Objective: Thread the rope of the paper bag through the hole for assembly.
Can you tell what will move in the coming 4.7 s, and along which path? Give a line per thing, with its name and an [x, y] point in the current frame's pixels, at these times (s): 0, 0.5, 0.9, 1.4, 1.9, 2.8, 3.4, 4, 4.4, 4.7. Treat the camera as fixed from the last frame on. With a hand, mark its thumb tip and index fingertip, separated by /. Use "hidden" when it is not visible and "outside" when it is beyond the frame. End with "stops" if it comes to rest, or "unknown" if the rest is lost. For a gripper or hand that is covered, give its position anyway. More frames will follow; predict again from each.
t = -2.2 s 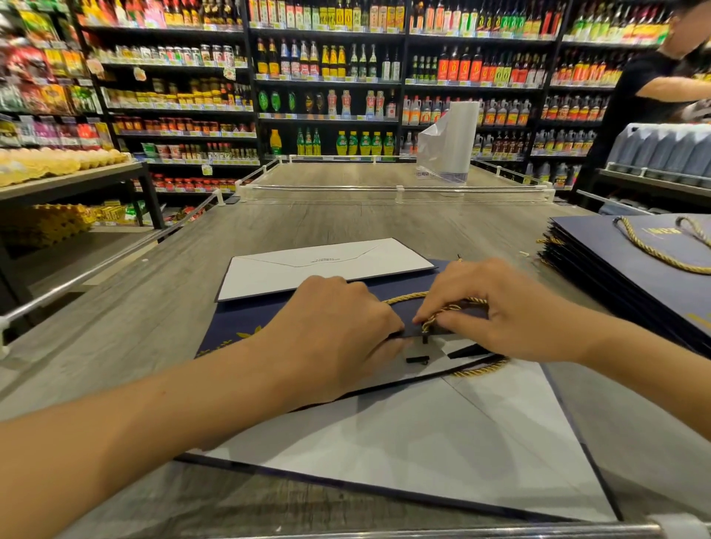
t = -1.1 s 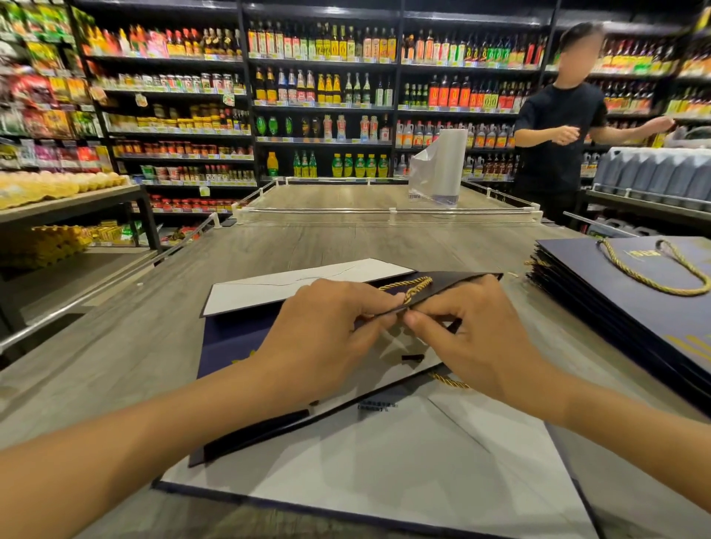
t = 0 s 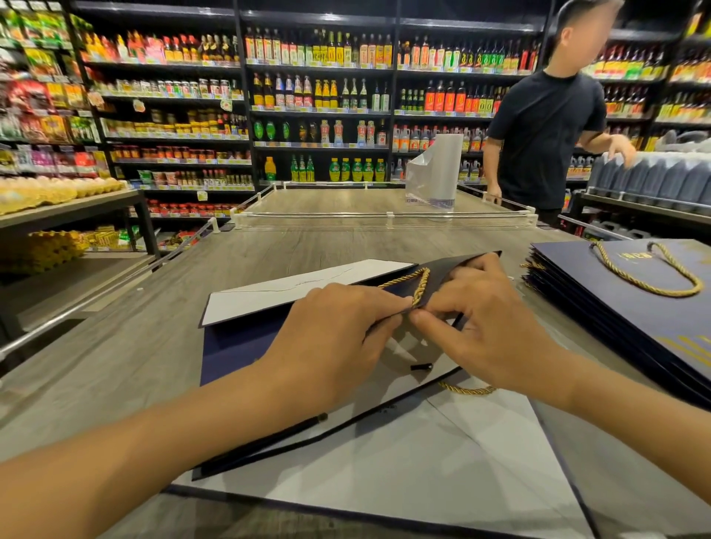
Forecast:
navy paper gift bag with gold rope handles: [339, 333] [336, 330] [331, 335] [328, 330] [340, 329] [416, 254] [455, 351] [449, 387] [466, 396] [469, 397]
left hand: [400, 311]/[424, 299] [394, 298]/[413, 277] [395, 313]/[406, 295] [422, 372]/[414, 371] [405, 398]/[377, 346] [297, 207]/[316, 202] [344, 353]/[335, 352] [329, 337]/[300, 326] [337, 356]/[307, 369] [323, 350]/[300, 381]
right hand: [412, 307]/[424, 333] [411, 289]/[425, 308] [415, 292]/[440, 286] [416, 333]/[414, 346] [441, 312]/[436, 297] [399, 312]/[393, 230] [389, 378]/[389, 382] [464, 340]/[434, 332] [419, 351]/[443, 356] [407, 359]/[389, 333]

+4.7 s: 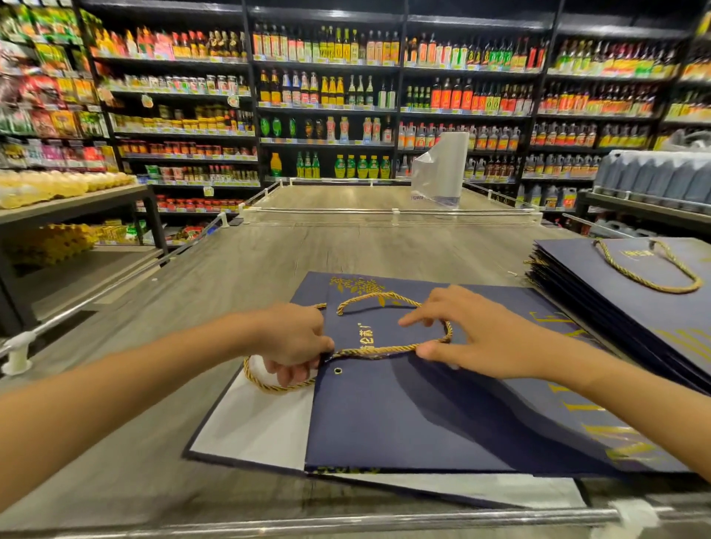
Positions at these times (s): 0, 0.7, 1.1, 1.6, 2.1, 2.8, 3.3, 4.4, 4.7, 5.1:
navy paper gift bag with gold rope handles: [472, 383] [458, 379] [464, 375] [469, 378] [470, 378] [472, 374] [445, 360] [530, 213] [669, 253] outside
left hand: [332, 338]/[311, 366] [326, 363]/[323, 371] [351, 355]/[347, 350] [353, 344]/[364, 351] [361, 352]/[368, 348] [367, 349]/[376, 347] [324, 292]/[323, 309] [461, 186]/[465, 175] [592, 255]/[568, 233] [653, 297]/[604, 292]
right hand: [413, 347]/[396, 322] [362, 346]/[366, 347] [374, 322]/[376, 324] [372, 325]/[374, 328] [369, 330]/[357, 335] [364, 319]/[358, 325] [389, 288]/[383, 274] [692, 229]/[697, 225] outside outside

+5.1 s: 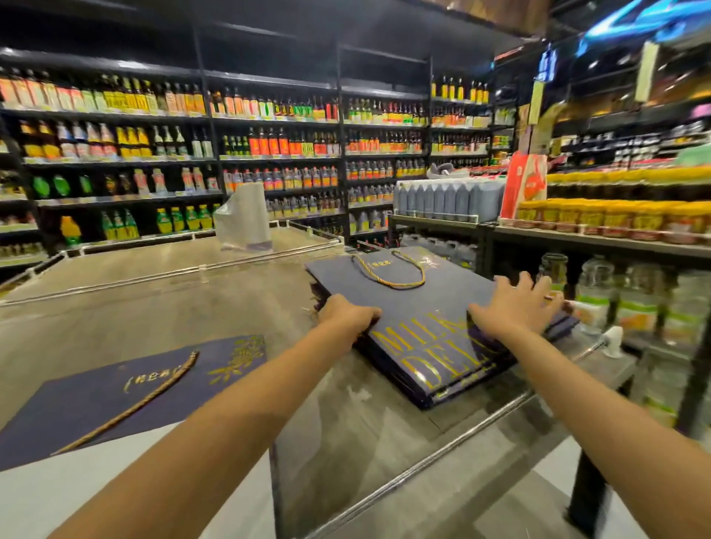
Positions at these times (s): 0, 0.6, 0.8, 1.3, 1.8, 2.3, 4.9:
navy paper gift bag with gold rope handles: [428, 306] [431, 312] [399, 299] stops
navy paper gift bag with gold rope handles: [139, 433] [139, 433] [139, 433] [139, 433] [127, 471] [132, 462] [47, 518]
left hand: [381, 309]/[355, 312] [410, 324]/[370, 300] [387, 317]/[363, 302] [73, 492]/[113, 445] [104, 447]/[117, 422] [101, 422]/[111, 387] outside/[133, 483]
right hand: [471, 305]/[497, 284] [432, 319]/[451, 303] [432, 310]/[451, 297] [176, 446]/[238, 422] [182, 452]/[222, 425] [198, 383]/[214, 391] [183, 355]/[179, 362]

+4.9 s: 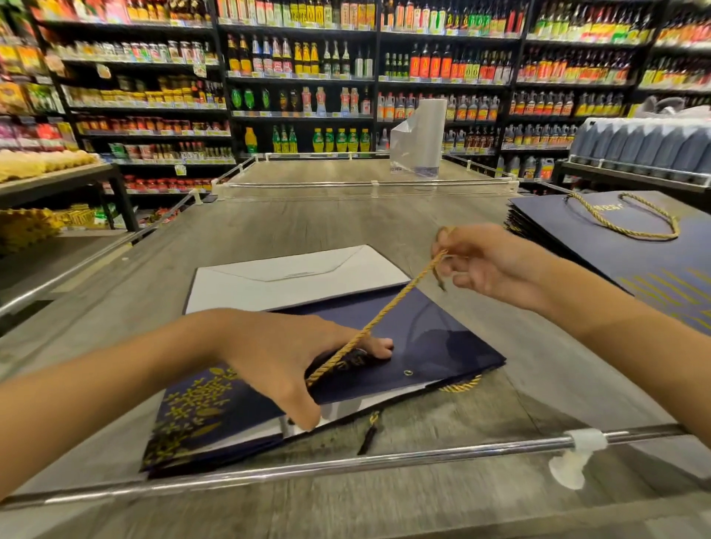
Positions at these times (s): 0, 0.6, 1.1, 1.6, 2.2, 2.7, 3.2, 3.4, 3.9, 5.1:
navy paper gift bag with gold rope handles: [317, 339] [311, 331] [312, 327] [311, 327] [314, 325] [310, 320] [298, 313] [303, 318] [302, 318] [295, 318]
left hand: [327, 406]/[385, 336] [338, 399]/[374, 342] [347, 397]/[385, 340] [349, 400]/[361, 369] [369, 374]/[371, 362] [373, 313]/[378, 312] [364, 274]/[363, 276] [374, 280]/[374, 287] [373, 281]/[394, 261] [371, 279]/[390, 262]
right hand: [431, 244]/[436, 248] [421, 295]/[432, 307] [390, 312]/[382, 309] [389, 320]/[392, 326] [382, 346]/[374, 353] [381, 303]/[374, 315] [381, 277]/[391, 286] [375, 274]/[392, 292] [384, 270]/[391, 298] [373, 270]/[377, 295]

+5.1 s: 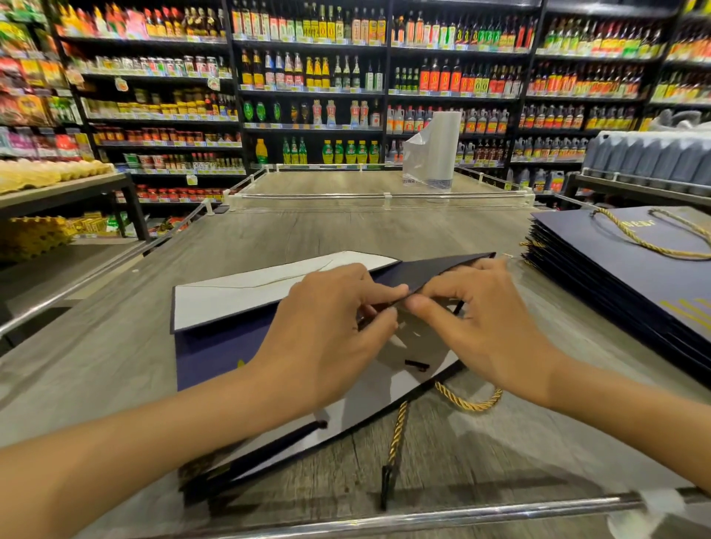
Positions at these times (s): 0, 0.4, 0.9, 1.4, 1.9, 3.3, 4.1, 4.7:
navy paper gift bag with gold rope handles: [317, 345] [315, 342] [312, 345] [344, 290] [363, 103] [450, 353] [480, 364] [486, 354]
left hand: [399, 302]/[418, 283] [399, 293]/[421, 273] [392, 296]/[410, 278] [393, 381]/[399, 239] [286, 180]/[291, 133] [334, 363]/[309, 366] [352, 363]/[346, 370] [364, 350]/[367, 340]
right hand: [401, 292]/[402, 319] [402, 298]/[400, 316] [412, 292]/[441, 290] [460, 196]/[456, 195] [424, 152]/[437, 85] [445, 303]/[420, 277] [405, 305]/[442, 325] [378, 312]/[374, 322]

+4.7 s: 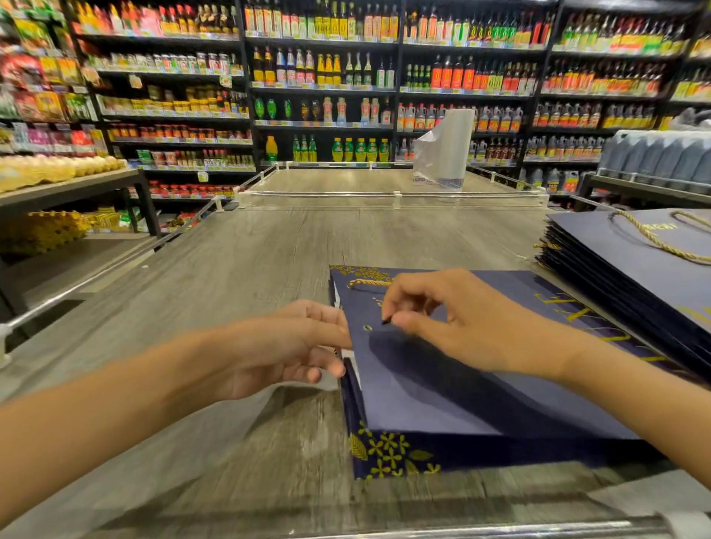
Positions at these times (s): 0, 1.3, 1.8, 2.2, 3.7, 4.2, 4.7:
navy paper gift bag with gold rope handles: [500, 361] [505, 360] [508, 400] [510, 401] hidden [599, 152] outside
left hand: [373, 353]/[375, 343] [370, 320]/[378, 319] [422, 353]/[405, 367] [399, 344]/[397, 361] unknown
right hand: [387, 314]/[383, 324] [377, 300]/[376, 301] [378, 294]/[356, 306] [385, 295]/[380, 317] unknown

